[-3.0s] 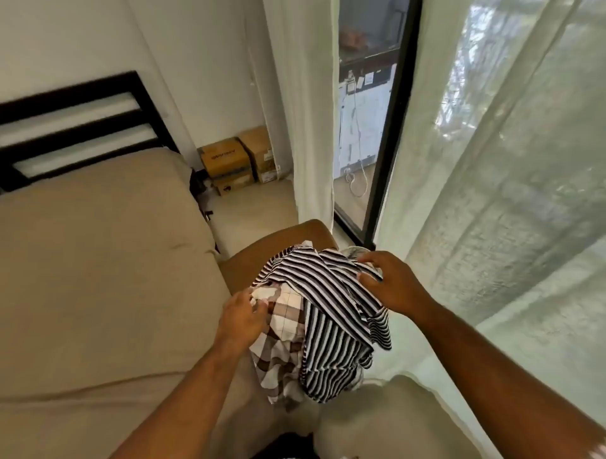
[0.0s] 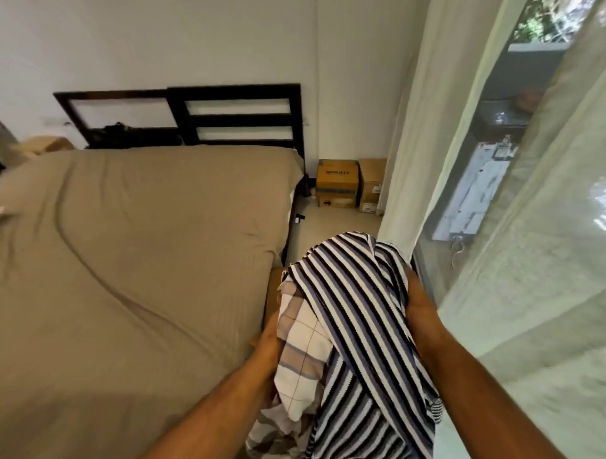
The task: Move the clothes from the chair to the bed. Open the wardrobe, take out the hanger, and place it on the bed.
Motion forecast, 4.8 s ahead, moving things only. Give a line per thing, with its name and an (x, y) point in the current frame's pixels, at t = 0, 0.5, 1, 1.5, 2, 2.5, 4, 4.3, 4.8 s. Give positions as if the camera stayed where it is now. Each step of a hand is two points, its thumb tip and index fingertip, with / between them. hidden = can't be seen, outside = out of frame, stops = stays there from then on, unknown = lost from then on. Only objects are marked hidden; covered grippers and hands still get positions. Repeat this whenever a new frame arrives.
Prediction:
pile of clothes: (346, 350) (264, 341) (175, 332) (179, 300) (178, 286) (178, 197) (166, 209) (166, 209) hidden
black and white striped shirt: (365, 336) (247, 328) (112, 319) (141, 274) (132, 261) (119, 155) (118, 213) (118, 213) hidden

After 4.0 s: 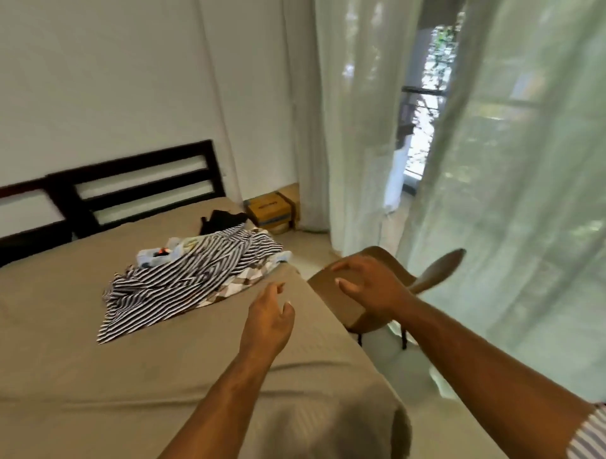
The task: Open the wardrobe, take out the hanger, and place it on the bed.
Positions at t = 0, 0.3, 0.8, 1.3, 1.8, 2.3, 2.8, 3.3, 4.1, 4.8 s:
left hand: (288, 301)/(284, 283) (495, 361)/(488, 331) unknown
right hand: (338, 281)/(332, 272) (568, 370)/(558, 355) unknown

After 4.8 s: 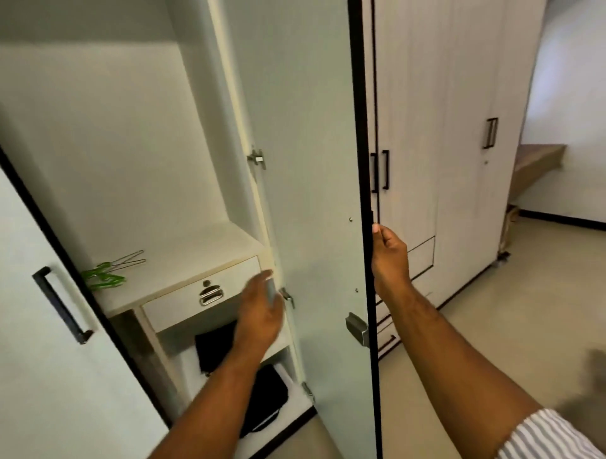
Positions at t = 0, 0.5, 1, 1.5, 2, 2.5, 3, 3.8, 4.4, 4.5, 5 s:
left wardrobe door: (57, 341) (57, 341) (57, 341) (57, 341) outside outside outside outside outside stops
right wardrobe door: (312, 218) (334, 208) (329, 193) (329, 193) hidden hidden hidden hidden hidden hidden hidden
left hand: (278, 294)/(269, 272) (387, 296)/(378, 266) (213, 282)/(212, 261) (80, 286)/(67, 272) (103, 263)/(102, 265) outside/(24, 358) outside unknown
right hand: (373, 226)/(359, 230) (416, 229)/(405, 230) (244, 245)/(233, 234) (107, 259)/(99, 251) (103, 225)/(87, 241) outside outside outside outside outside (88, 290)/(89, 286)

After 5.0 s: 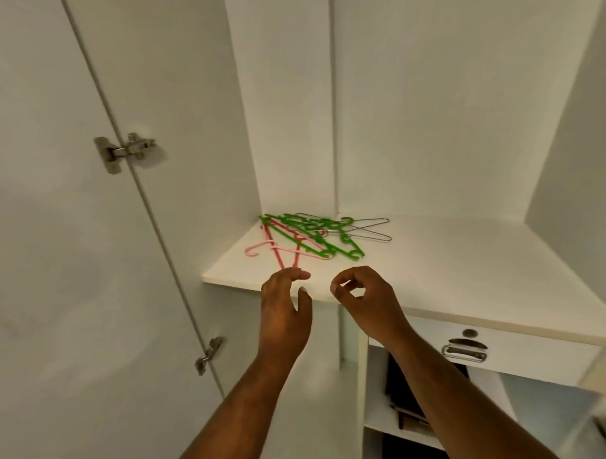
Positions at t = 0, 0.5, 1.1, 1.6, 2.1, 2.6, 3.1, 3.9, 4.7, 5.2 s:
bunch of colored hangers: (303, 237) (303, 237) (300, 226) (302, 218) (319, 210) (311, 211) (299, 215) (291, 224) stops
metal wire hanger: (355, 223) (355, 223) (355, 223) (355, 223) (355, 223) (355, 223) (355, 223) (355, 223) (355, 223) (369, 218)
left hand: (303, 290)/(308, 275) (309, 262)/(313, 254) (304, 247)/(307, 243) (302, 242)/(304, 241) (304, 238)/(303, 236) (311, 214)/(312, 211) (301, 211)/(303, 212) (288, 226)/(287, 229) (295, 235)/(298, 237) (294, 232)/(296, 235)
right hand: (332, 284)/(335, 281) (348, 265)/(350, 261) (324, 253)/(337, 252) (337, 224)/(339, 231) (363, 210)/(358, 223) (349, 214)/(345, 224) (327, 222)/(331, 227) (309, 228)/(310, 231) (319, 213)/(321, 212) (351, 215)/(347, 219)

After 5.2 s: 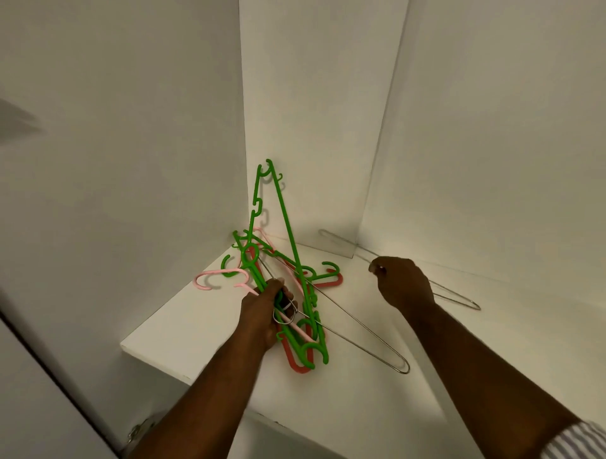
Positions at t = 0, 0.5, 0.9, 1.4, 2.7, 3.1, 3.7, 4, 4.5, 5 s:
bunch of colored hangers: (279, 279) (280, 272) (282, 269) (304, 259) (526, 291) (580, 217) (537, 282) outside outside hidden
metal wire hanger: (402, 272) (326, 267) (352, 288) (369, 295) (371, 319) (367, 258) (472, 303) (550, 398) outside hidden
left hand: (285, 283)/(288, 290) (257, 268)/(286, 273) (261, 268)/(294, 266) (293, 274)/(321, 279) (400, 339)/(383, 331) (394, 257)/(409, 269) (509, 264)/(521, 259) outside unknown
right hand: (381, 270)/(371, 273) (267, 273)/(278, 273) (269, 287)/(282, 274) (302, 304)/(300, 258) (564, 300)/(571, 317) (580, 225)/(579, 235) (537, 295)/(527, 297) outside unknown

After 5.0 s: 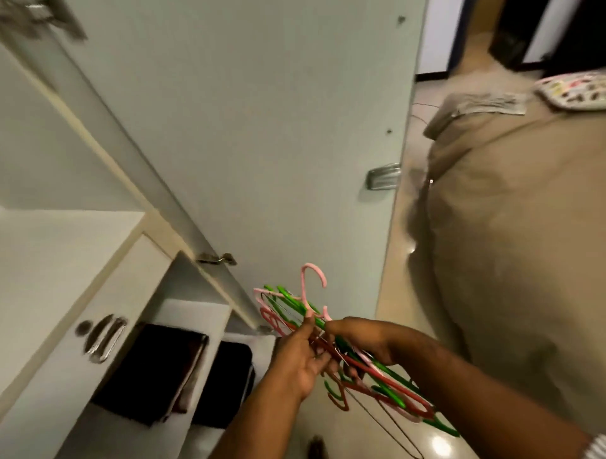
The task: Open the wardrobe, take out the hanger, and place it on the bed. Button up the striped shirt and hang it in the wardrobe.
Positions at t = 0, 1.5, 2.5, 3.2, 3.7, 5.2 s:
bunch of colored hangers: (341, 350) outside outside stops
metal wire hanger: (374, 407) hidden outside outside outside hidden
left hand: (316, 316)/(324, 321) outside outside outside outside outside
right hand: (317, 327)/(322, 355) outside outside outside outside outside

